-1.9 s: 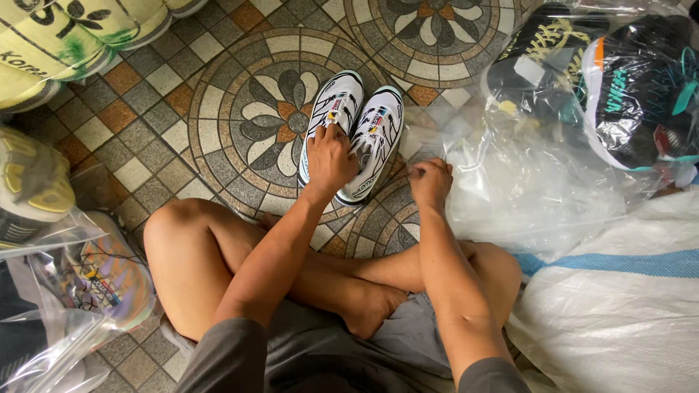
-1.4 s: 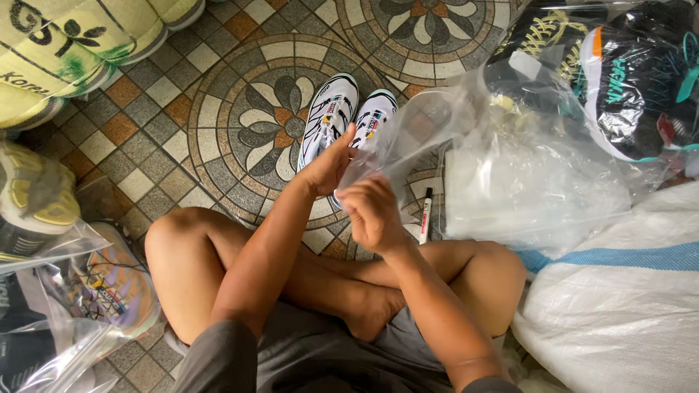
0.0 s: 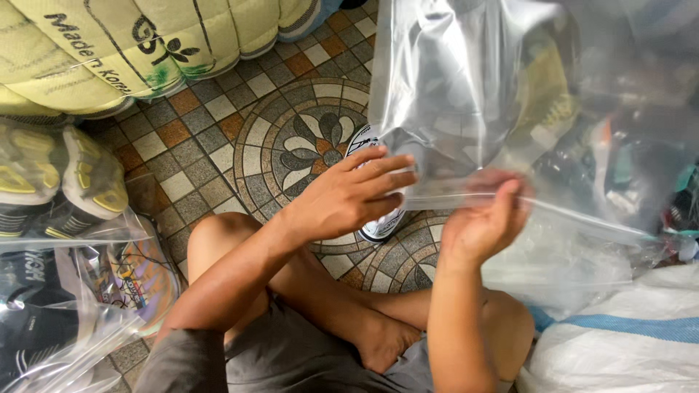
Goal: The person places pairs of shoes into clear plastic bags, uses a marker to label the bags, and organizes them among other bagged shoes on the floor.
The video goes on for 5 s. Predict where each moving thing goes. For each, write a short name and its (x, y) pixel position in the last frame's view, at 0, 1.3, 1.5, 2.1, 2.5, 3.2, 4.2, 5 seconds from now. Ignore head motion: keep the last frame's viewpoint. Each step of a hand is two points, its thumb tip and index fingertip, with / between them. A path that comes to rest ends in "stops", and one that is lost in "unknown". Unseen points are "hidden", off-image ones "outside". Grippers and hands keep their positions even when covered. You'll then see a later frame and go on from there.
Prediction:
clear plastic zip bag: (491, 104) (388, 169) (378, 169) (370, 166) (370, 164) (367, 166) (354, 167) (386, 167)
left hand: (401, 205)/(403, 207) (370, 237)/(367, 221) (387, 238)/(384, 222) (381, 224)/(376, 223) (383, 222)/(381, 218) (380, 214)/(380, 218) (391, 207)/(387, 210) (377, 199)/(374, 201)
right hand: (518, 190)/(518, 178) (406, 211)/(402, 222) (393, 210)/(390, 225) (382, 214)/(382, 229) (385, 217)/(379, 222) (400, 220)/(446, 199) (408, 215)/(405, 216) (401, 215)/(400, 216)

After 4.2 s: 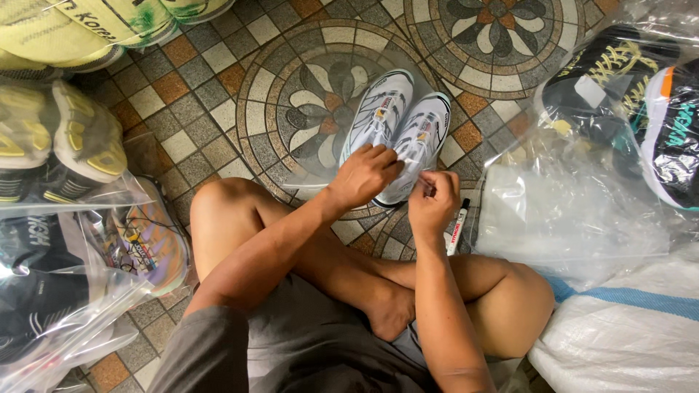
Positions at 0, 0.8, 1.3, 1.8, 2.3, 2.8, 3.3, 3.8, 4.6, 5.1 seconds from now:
clear plastic zip bag: (366, 126) (402, 125) (420, 136) (427, 140) (424, 140) (400, 104) (446, 21) (466, 23) (424, 60) (387, 90)
left hand: (405, 171)/(401, 174) (390, 162)/(387, 164) (381, 155)/(370, 143) (366, 154)/(357, 108) (381, 154)/(385, 151) (340, 115)/(320, 126) (395, 71)/(394, 59) (394, 65)/(397, 50) (366, 89)/(365, 87) (340, 117)/(334, 118)
right hand: (424, 179)/(421, 180) (416, 180)/(415, 181) (406, 184)/(406, 185) (417, 184)/(410, 176) (419, 180)/(410, 178) (459, 151)/(459, 160) (475, 94)/(472, 107) (460, 100)/(466, 102) (447, 118)/(443, 123) (426, 171)/(442, 159)

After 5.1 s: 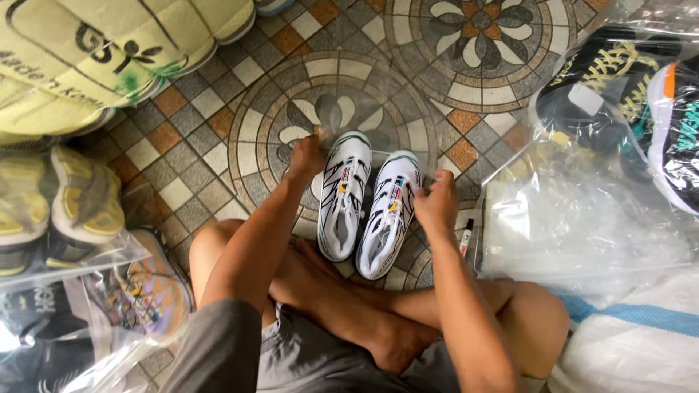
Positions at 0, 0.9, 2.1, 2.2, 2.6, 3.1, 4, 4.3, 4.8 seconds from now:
white sneaker with black stripes: (344, 196) (367, 193) (363, 191) (363, 187) (377, 176) (368, 165) (359, 161) (390, 167) (412, 166)
white sneaker with black stripes: (389, 215) (411, 179) (406, 176) (409, 176) (424, 171) (417, 173) (413, 154) (430, 159) (444, 161)
clear plastic zip bag: (374, 115) (365, 114) (389, 120) (387, 119) (395, 124) (402, 125) (392, 132) (402, 123) (420, 128)
left hand: (329, 147)/(324, 147) (340, 201)/(336, 205) (362, 186)/(373, 150) (335, 176)/(330, 144) (349, 180)/(349, 180) (388, 217)/(384, 199) (411, 220)/(431, 193) (364, 210)/(371, 181) (380, 218)/(387, 215)
right hand: (422, 193)/(437, 178) (389, 236)/(404, 209) (386, 226)/(393, 219) (390, 229)/(397, 222) (396, 222)/(410, 216) (391, 212)/(398, 212) (394, 223)/(406, 217) (398, 212)/(419, 204) (414, 209)/(421, 209)

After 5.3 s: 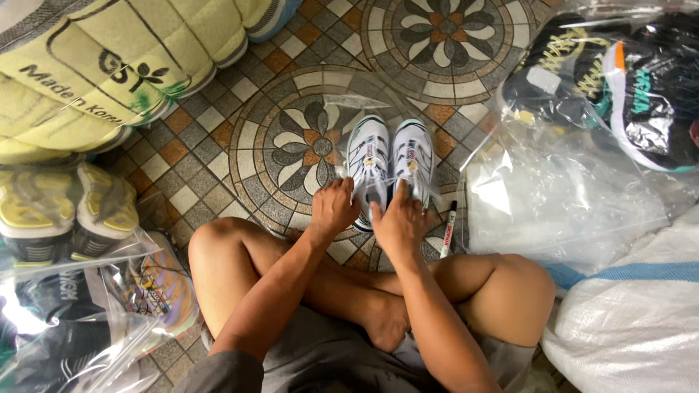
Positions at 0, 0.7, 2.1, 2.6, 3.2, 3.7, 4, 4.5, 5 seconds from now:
white sneaker with black stripes: (368, 166) (364, 163) (398, 124) (363, 143) (377, 142) (388, 118) (371, 103) (370, 115) (370, 115)
white sneaker with black stripes: (413, 166) (408, 159) (447, 137) (408, 151) (419, 149) (431, 131) (415, 107) (414, 121) (414, 121)
clear plastic zip bag: (382, 142) (393, 142) (414, 149) (382, 163) (393, 167) (398, 145) (385, 128) (385, 133) (387, 141)
left hand: (359, 201)/(353, 195) (459, 192)/(445, 198) (394, 233)/(387, 230) (363, 243)/(355, 249) (364, 227)/(370, 241) (331, 176)/(327, 166) (331, 183)/(326, 181) (333, 187)/(332, 195) (326, 181)/(327, 192)
right hand: (375, 207)/(404, 188) (388, 211)/(390, 202) (396, 191)/(413, 189) (372, 193)/(384, 185) (366, 185)/(382, 188) (386, 178)/(377, 156) (390, 176)/(371, 148) (429, 196)/(441, 179) (448, 195)/(447, 197)

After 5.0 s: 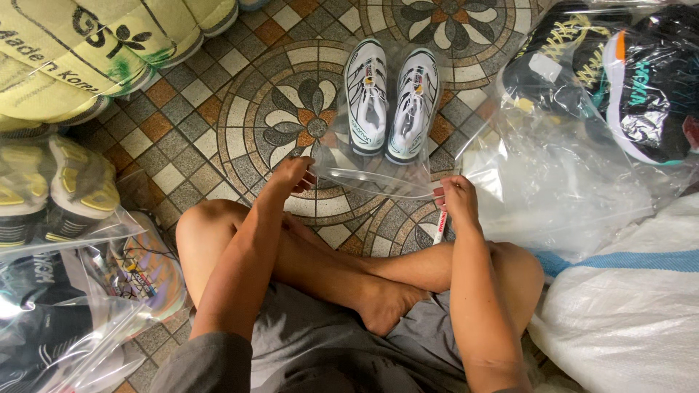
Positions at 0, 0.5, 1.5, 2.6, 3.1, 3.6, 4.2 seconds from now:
left hand: (318, 164)/(319, 175) (321, 152)/(318, 163) (424, 188)/(420, 198) (428, 185)/(428, 191) (429, 186)/(429, 190) (433, 187)/(430, 192) (422, 180)/(422, 191)
right hand: (442, 181)/(440, 184) (428, 184)/(430, 187) (418, 192)/(420, 198) (420, 190)/(422, 194) stops

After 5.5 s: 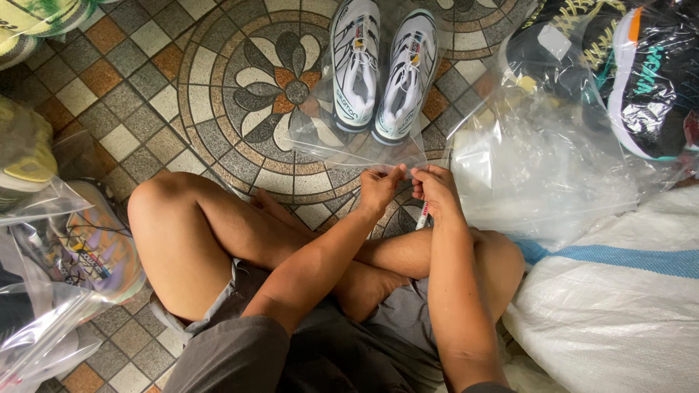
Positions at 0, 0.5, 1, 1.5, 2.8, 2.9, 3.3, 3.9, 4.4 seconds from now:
clear plastic zip bag: (371, 93) (372, 92) (372, 93) (376, 93) (388, 92) (389, 91) (392, 90) (399, 90) (405, 89)
left hand: (414, 160)/(412, 172) (409, 157)/(407, 169) (404, 155)/(404, 168) (402, 155)/(401, 166) (395, 151)/(395, 165) (397, 154)/(395, 164) (391, 151)/(390, 161) (392, 156)/(390, 167) (390, 159)/(389, 171)
right hand: (408, 167)/(409, 173) (408, 163)/(412, 168) (405, 162)/(409, 169) (406, 156)/(407, 168) (400, 155)/(403, 164) (398, 155)/(401, 163) (402, 154)/(404, 161) (394, 153)/(399, 162) (393, 152)/(399, 162)

